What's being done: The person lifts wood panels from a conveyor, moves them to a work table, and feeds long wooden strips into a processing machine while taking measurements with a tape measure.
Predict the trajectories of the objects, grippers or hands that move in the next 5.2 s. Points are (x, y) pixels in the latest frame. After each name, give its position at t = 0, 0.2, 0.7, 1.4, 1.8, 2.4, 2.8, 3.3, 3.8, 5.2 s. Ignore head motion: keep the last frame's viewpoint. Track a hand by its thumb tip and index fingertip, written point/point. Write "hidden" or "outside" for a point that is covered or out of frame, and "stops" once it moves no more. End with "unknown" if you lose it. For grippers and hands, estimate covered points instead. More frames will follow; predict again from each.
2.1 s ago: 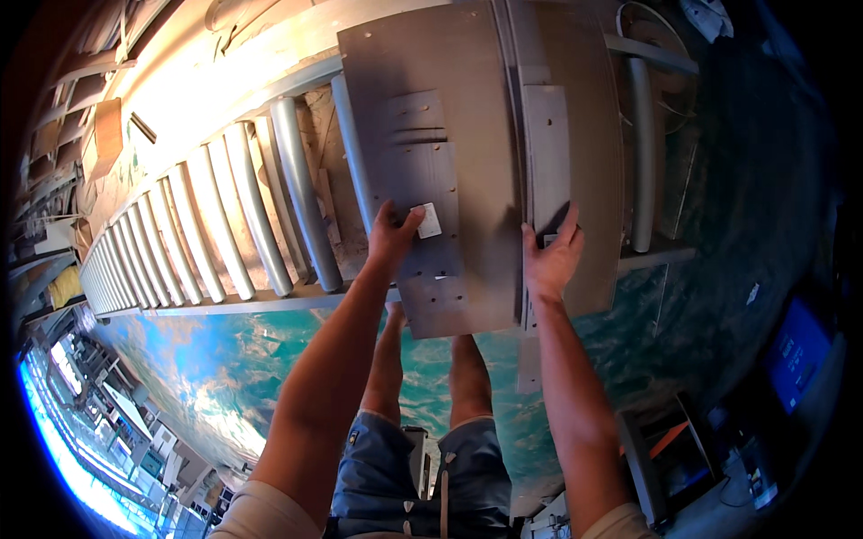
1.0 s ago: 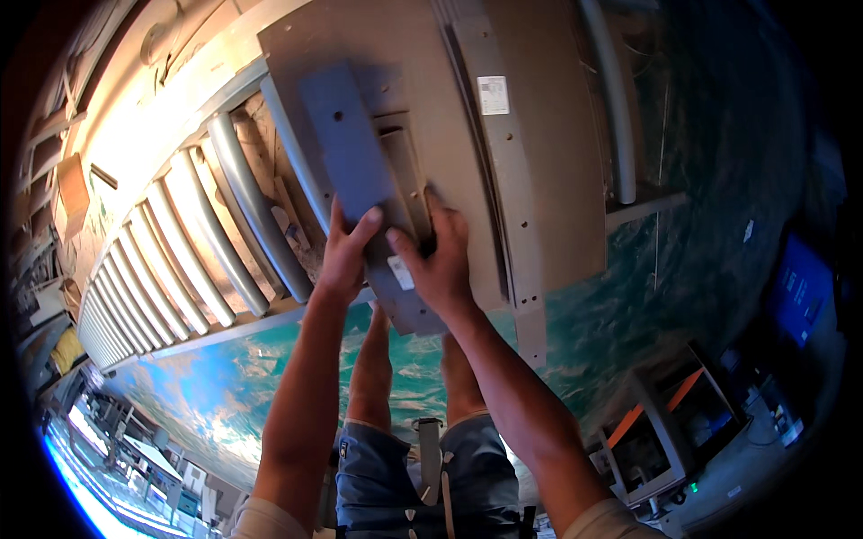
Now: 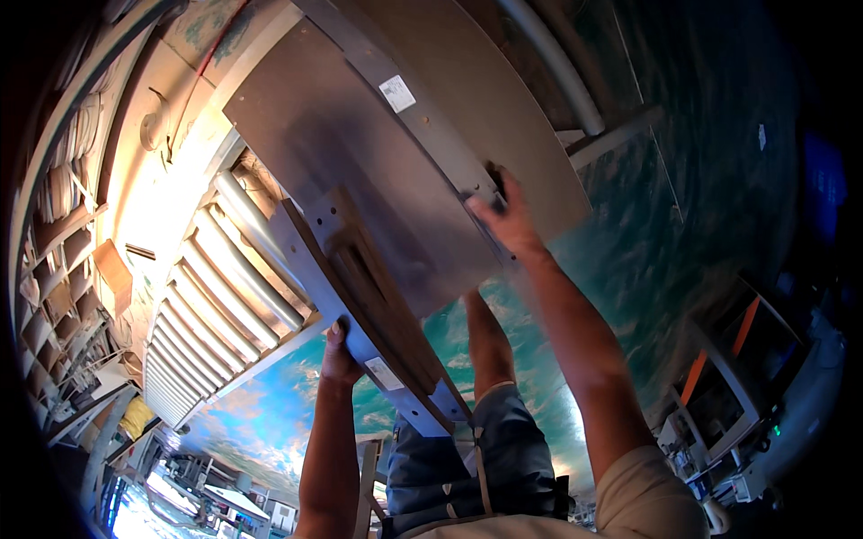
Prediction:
stack of short brown wood strips: (371, 317) (368, 320) (354, 303) (470, 412) (715, 499) (752, 446) (741, 446) (734, 436) (736, 448) (736, 448)
bundle of long brown wood strips: (411, 119) (423, 124) (406, 127) (589, 231) (735, 422) (715, 462) (715, 447) (730, 434) (733, 450) (721, 459)
short brown wood strip with white label: hidden hidden hidden hidden hidden (758, 452) (747, 448) (740, 438) (742, 450) (742, 450)
left hand: (332, 327)/(364, 305) (331, 326)/(365, 304) (322, 314)/(347, 291) (450, 428)/(471, 362) (752, 510)/(744, 457) (772, 445)/(765, 426) (757, 449)/(751, 434) (747, 441)/(747, 422) (745, 449)/(746, 435) (681, 480)/(678, 478)
right hand: (484, 199)/(503, 177) (545, 247)/(544, 252) (539, 256)/(532, 267) (571, 421)/(548, 421) (614, 522)/(590, 515) (643, 512)/(628, 507) (662, 486)/(650, 482) (688, 471)/(677, 469) (705, 473)/(705, 471) (643, 510)/(644, 508)

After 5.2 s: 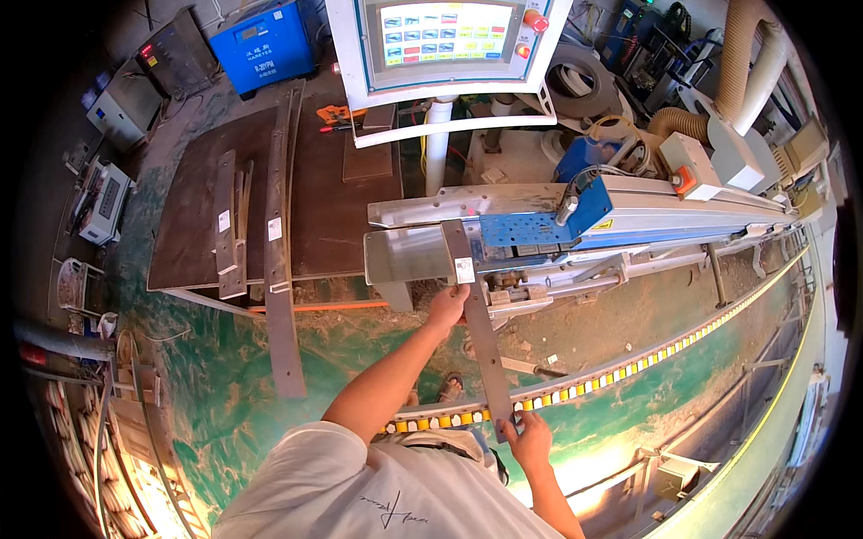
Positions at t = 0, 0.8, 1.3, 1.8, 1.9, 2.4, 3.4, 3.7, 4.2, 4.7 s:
brown wood strip with white label: (477, 323) (483, 321) (477, 311) (486, 326) (486, 325) (498, 324) (499, 328) (496, 326) (498, 327) (502, 333)
left hand: (466, 287)/(469, 293) (477, 279)/(474, 286) stops
right hand: (507, 422)/(520, 414) (426, 67)/(434, 32) (484, 245)/(488, 246) (496, 290)/(495, 303) (497, 289)/(494, 303) (493, 271)/(487, 284) stops

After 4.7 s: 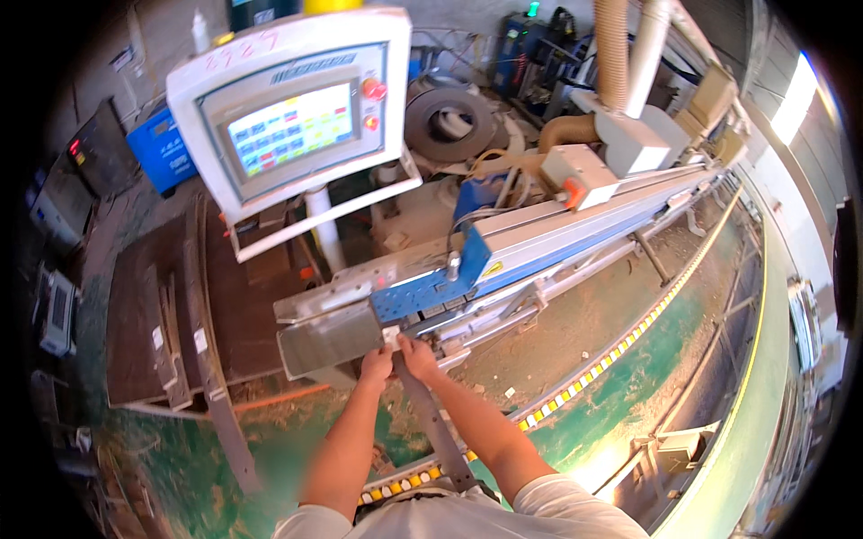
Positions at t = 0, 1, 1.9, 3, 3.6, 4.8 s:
brown wood strip with white label: (417, 398) (406, 391) (471, 361) (557, 318) (602, 311) hidden
left hand: (387, 343)/(393, 351) (373, 347)/(376, 355) (426, 334)/(429, 343) (509, 282)/(507, 294) (295, 401)/(286, 400) (324, 368)/(335, 372)
right hand: (399, 335)/(401, 346) (387, 337)/(388, 350) (442, 320)/(441, 337) (540, 278)/(539, 282) (473, 416)/(472, 420) (391, 419)/(401, 427)

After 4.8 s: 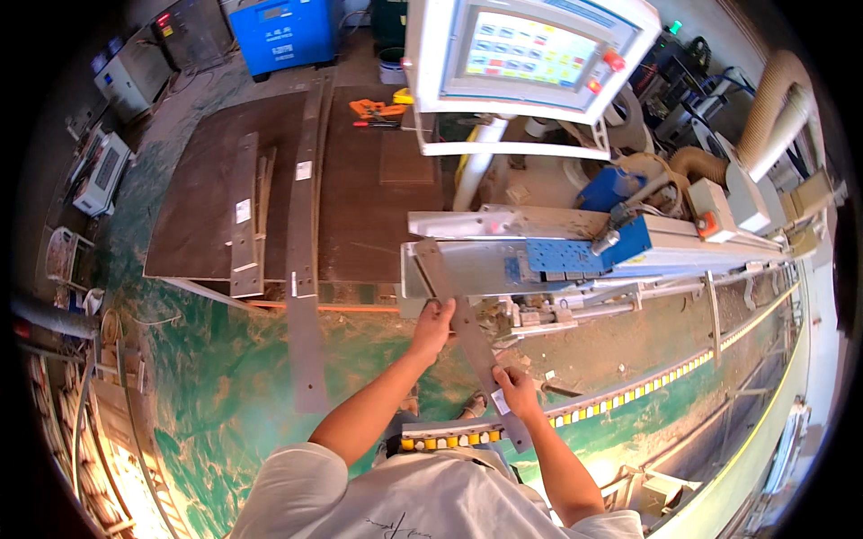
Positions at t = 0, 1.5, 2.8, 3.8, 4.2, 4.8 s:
brown wood strip with white label: (471, 341) (658, 296) (718, 328) (740, 319) stops
long narrow brown strip with white label: hidden hidden hidden (272, 207) (342, 259) (513, 389)
left hand: (452, 298)/(454, 305) (542, 293)/(536, 305) (614, 293)/(604, 304) (334, 294)/(316, 275) (384, 347)/(369, 336) (493, 309)/(495, 313)
right hand: (498, 369)/(498, 379) (560, 290)/(547, 303) (661, 318)/(659, 316) (414, 347)/(416, 343) (401, 310)/(416, 316) (530, 480)/(525, 495)

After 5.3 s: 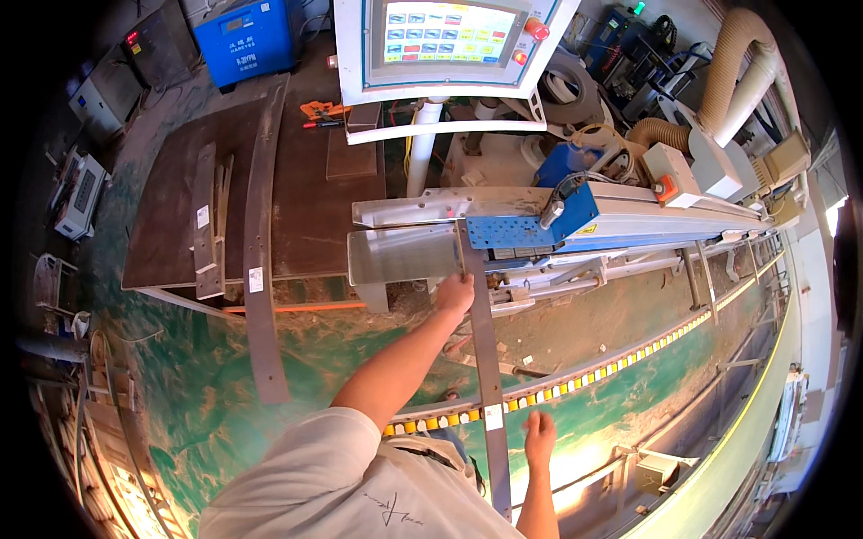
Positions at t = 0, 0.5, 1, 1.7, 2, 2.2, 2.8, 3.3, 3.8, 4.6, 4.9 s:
bundle of long brown wood strips: (258, 229) (258, 229) (258, 229) (258, 229) (258, 229) (258, 229) (258, 229) (264, 223) (255, 195) stops
long narrow brown strip with white label: (487, 361) (498, 347) (518, 340) (594, 318) (617, 325) (627, 333) (670, 331) (670, 331) (670, 331) hidden hidden
left hand: (468, 273)/(464, 280) (480, 276)/(474, 283) (485, 279)/(483, 287) (536, 274)/(536, 282) (561, 271)/(561, 279) (574, 266)/(573, 274) (563, 309)/(551, 318) (287, 352)/(252, 331) (274, 324)/(242, 297) (257, 338)/(229, 307) (257, 341)/(226, 313)
right hand: (531, 412)/(528, 415) (490, 270)/(488, 277) (494, 270)/(486, 284) (546, 264)/(537, 278) (568, 261)/(559, 275) (583, 257)/(573, 272) (598, 359)/(594, 358) (477, 386)/(478, 377) (503, 376)/(506, 375) (397, 248)/(398, 231) (391, 251)/(395, 232)

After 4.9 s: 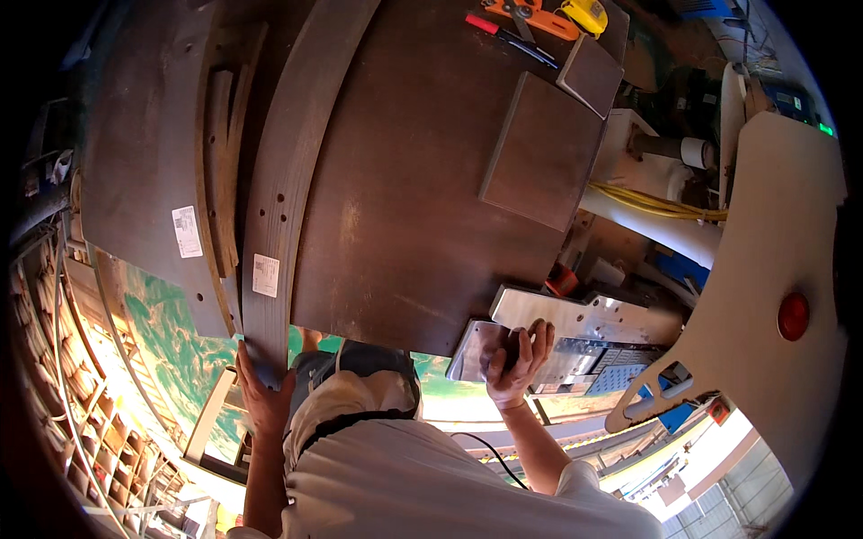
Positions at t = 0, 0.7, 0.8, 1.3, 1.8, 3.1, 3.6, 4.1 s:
bundle of long brown wood strips: (286, 155) (285, 164) (283, 161) (283, 167) (296, 279) stops
short brown wood strip with white label: (185, 175) (185, 175) (185, 175) (210, 217) (332, 401) (538, 376) (527, 383) (565, 393)
left hand: (287, 375)/(239, 342) (275, 362)/(250, 337) (267, 356)/(253, 334) (279, 350)/(275, 329) (290, 382)/(306, 372) (552, 356)/(540, 343) (541, 355)/(532, 351) (578, 356)/(565, 351)
right hand: (504, 348)/(524, 328) (501, 349)/(514, 325) (440, 341)/(443, 316) (252, 312)/(264, 292) (384, 448)/(381, 426) (554, 374)/(544, 362) (560, 359)/(540, 350) (601, 366)/(581, 359)

